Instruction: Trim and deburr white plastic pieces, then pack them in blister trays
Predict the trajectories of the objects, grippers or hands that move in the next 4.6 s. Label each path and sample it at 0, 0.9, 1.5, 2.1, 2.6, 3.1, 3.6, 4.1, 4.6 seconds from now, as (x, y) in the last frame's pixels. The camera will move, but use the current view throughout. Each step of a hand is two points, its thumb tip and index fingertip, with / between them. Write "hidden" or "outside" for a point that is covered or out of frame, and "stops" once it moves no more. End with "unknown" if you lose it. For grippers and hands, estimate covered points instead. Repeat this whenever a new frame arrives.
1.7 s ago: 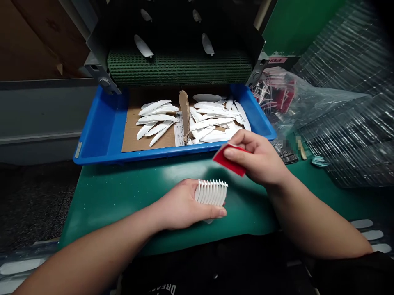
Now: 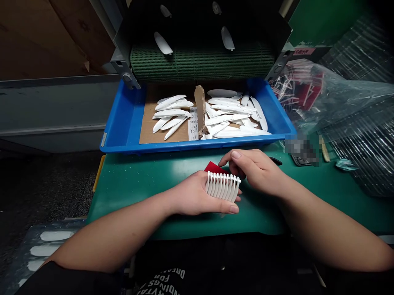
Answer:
stack of white plastic pieces: (222, 188) (216, 204) (237, 186) (235, 231) (204, 172) (214, 180) (213, 177) (214, 174) (212, 172)
black-handled cutting pliers: (275, 161) (275, 161) (275, 161) (275, 161) (275, 161) (267, 158) (265, 155) (247, 167) (244, 168)
left hand: (242, 216)/(238, 196) (239, 219)/(236, 205) (219, 162)/(232, 163) (234, 240)/(258, 225) (234, 194)/(236, 179) (233, 175)/(230, 172) (231, 169)/(227, 169) (229, 167)/(226, 170) (230, 171)/(224, 166)
right hand: (230, 153)/(221, 169) (211, 182)/(220, 187) (233, 144)/(234, 160) (202, 197)/(207, 199) (216, 174)/(223, 185) (261, 167)/(260, 151) (267, 162)/(253, 155) (243, 173)/(232, 162) (241, 175)/(230, 162)

